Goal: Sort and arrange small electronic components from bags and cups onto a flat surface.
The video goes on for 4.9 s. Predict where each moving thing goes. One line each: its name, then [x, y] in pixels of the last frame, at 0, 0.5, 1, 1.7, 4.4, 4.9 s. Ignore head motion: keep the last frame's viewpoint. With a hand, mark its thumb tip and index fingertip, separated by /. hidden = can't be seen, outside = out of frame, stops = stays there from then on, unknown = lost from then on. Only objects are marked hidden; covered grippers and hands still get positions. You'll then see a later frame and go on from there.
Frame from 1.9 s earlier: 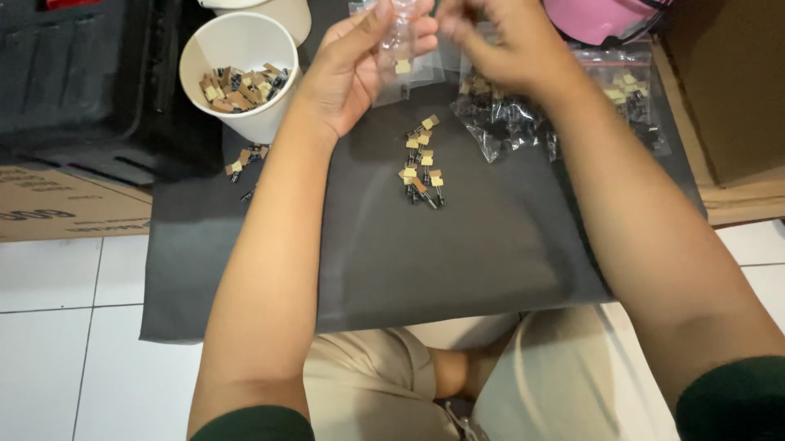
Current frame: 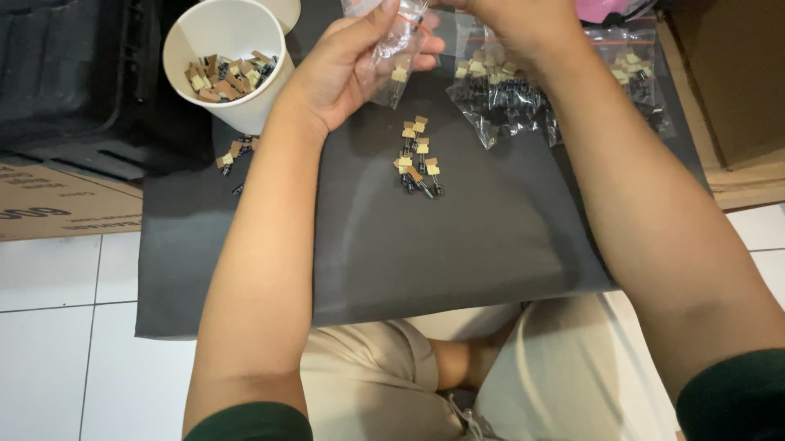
small clear zip bag: [395, 55] [395, 52] [404, 55] [406, 64] [426, 30] [413, 44]
left hand: [394, 4]/[434, 22] [393, 2]/[432, 19] [401, 9]/[439, 22] [412, 22]/[444, 29] [415, 23]/[415, 14] outside/[430, 8]

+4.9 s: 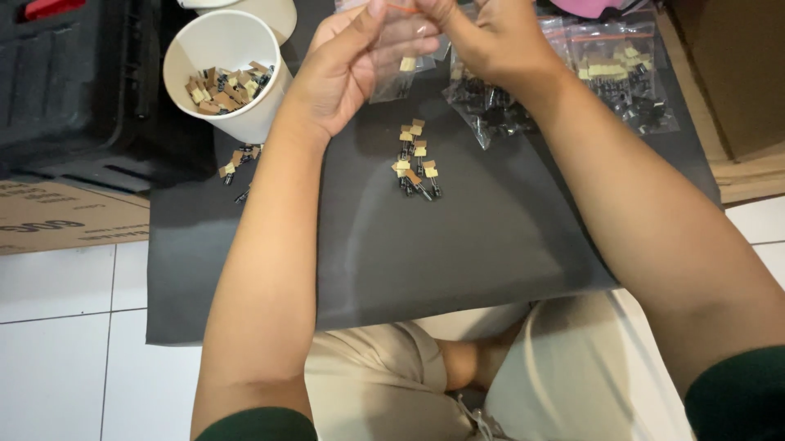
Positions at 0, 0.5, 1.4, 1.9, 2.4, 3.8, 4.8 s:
small clear zip bag: [404, 47] [383, 39] [377, 38] [397, 55] [402, 67] [419, 28] [383, 43]
black capacitor with tan tape tab: [416, 131] [416, 131] [415, 68] [421, 13] [407, 57] hidden hidden
left hand: [382, 2]/[420, 10] outside outside [392, 18]/[423, 30] [408, 34]/[435, 50] [411, 34]/[434, 14] [366, 1]/[396, 2]

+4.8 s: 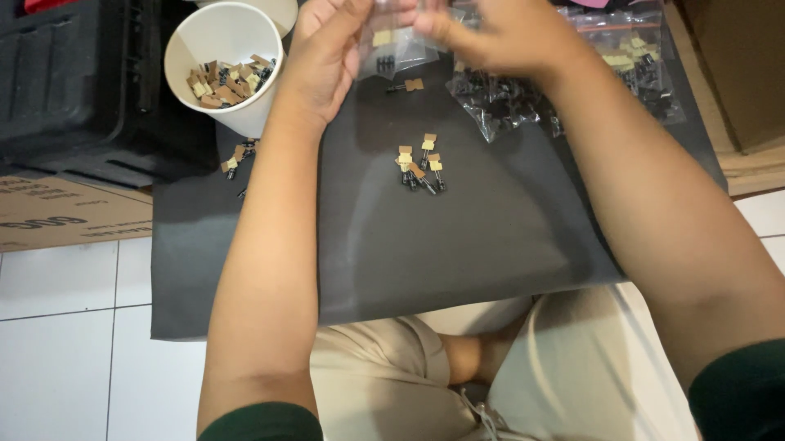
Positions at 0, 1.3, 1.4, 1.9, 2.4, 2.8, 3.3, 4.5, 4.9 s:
small clear zip bag: [386, 34] [394, 31] [401, 35] [413, 38] [408, 46] [409, 42] [402, 36] [374, 6] [379, 7]
black capacitor with tan tape tab: [407, 86] outside outside [413, 1] hidden hidden hidden hidden hidden
black capacitor with tan tape tab: [428, 147] [428, 147] [428, 147] [428, 147] [428, 147] [428, 147] [428, 147] [407, 120] outside
left hand: outside outside/[416, 6] [394, 3]/[426, 5] [401, 9]/[434, 15] [405, 20]/[432, 33] [399, 8]/[431, 27] outside/[425, 4] outside outside
right hand: [422, 24]/[438, 27] outside outside outside [413, 14]/[416, 6] [403, 15]/[410, 8] [401, 23]/[407, 12] [419, 121]/[412, 109] outside

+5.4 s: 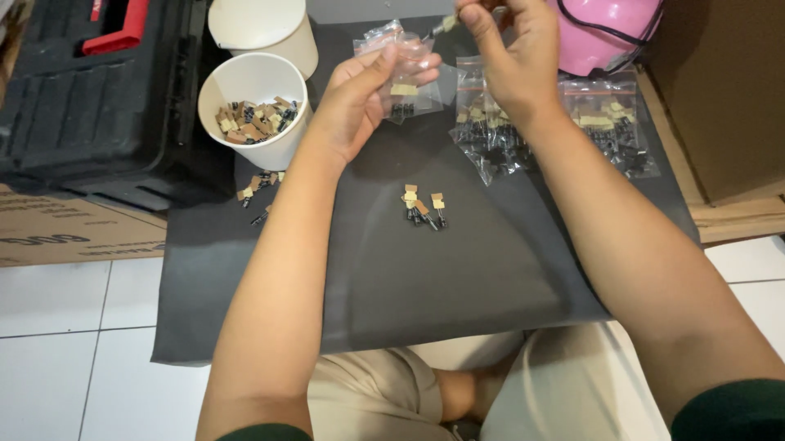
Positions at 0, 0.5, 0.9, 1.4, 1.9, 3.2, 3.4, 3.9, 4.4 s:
small clear zip bag: [407, 81] [414, 83] [416, 86] [415, 91] [404, 77] [425, 67] [424, 69] [420, 84] [404, 82]
black capacitor with tan tape tab: [443, 27] [442, 37] [421, 60] [408, 84] hidden hidden hidden hidden hidden
left hand: [395, 50]/[425, 50] [405, 56]/[433, 52] [408, 59]/[438, 59] [408, 61]/[437, 68] [391, 44]/[418, 38] [409, 80]/[436, 68] [410, 74]/[432, 57] [382, 43]/[433, 49] [387, 46]/[427, 43]
right hand: [464, 3]/[463, 11] [456, 5]/[456, 15] [432, 38]/[435, 33] [420, 56]/[420, 51] [424, 54]/[411, 25] [450, 28]/[443, 34] [446, 31]/[442, 35] [437, 44]/[436, 46] [438, 52]/[454, 58]

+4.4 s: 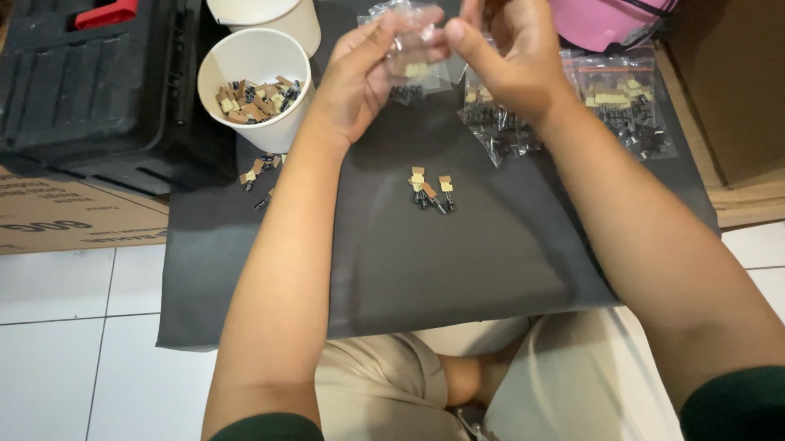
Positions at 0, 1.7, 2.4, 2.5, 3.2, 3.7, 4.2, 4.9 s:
small clear zip bag: [412, 59] [425, 66] [429, 69] stops
black capacitor with tan tape tab: [417, 180] [433, 37] [425, 52] [426, 51] [416, 59] [416, 66] hidden hidden
left hand: [395, 19]/[437, 16] [414, 33]/[446, 38] [419, 37]/[449, 35] [415, 34]/[447, 39] [409, 26]/[440, 39] [419, 34]/[450, 42] [428, 44]/[459, 48] [423, 40]/[454, 42]
right hand: [449, 25]/[465, 31] [446, 11]/[457, 11] [440, 26]/[435, 31] [444, 23]/[437, 28] [425, 39]/[427, 40] [430, 43]/[434, 43] [424, 44]/[429, 50] [416, 57]/[427, 46]

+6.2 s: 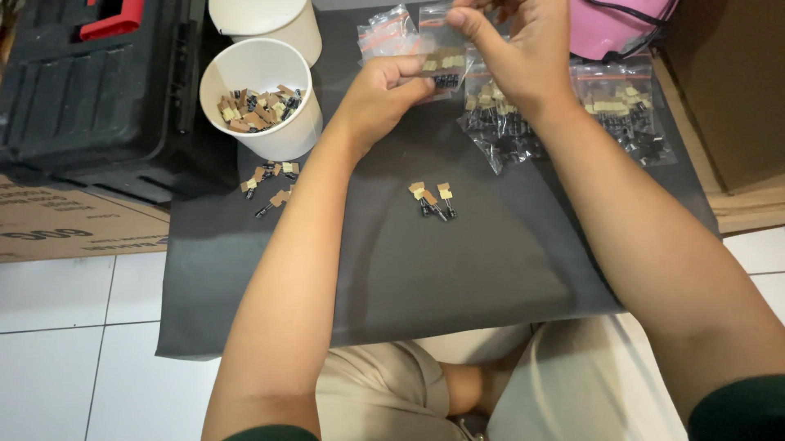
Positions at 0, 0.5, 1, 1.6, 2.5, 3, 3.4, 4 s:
small clear zip bag: [443, 51] [429, 75] [390, 56] [387, 51] [420, 79] stops
black capacitor with tan tape tab: [446, 198] [446, 198] [446, 198] [447, 196] [429, 41] [429, 60] [422, 74] hidden
left hand: [437, 81]/[460, 68] [396, 25]/[456, 42] [352, 6]/[420, 26] [349, 7]/[406, 19] [400, 30]/[449, 57] [400, 31]/[452, 55] [399, 31]/[450, 50] [422, 48]/[452, 50]
right hand: [446, 10]/[461, 10] [442, 20]/[450, 25] [447, 131]/[444, 119] [444, 193]/[442, 183] [442, 20]/[453, 40] [442, 33]/[442, 38] [432, 39]/[431, 52] [432, 49]/[429, 52]

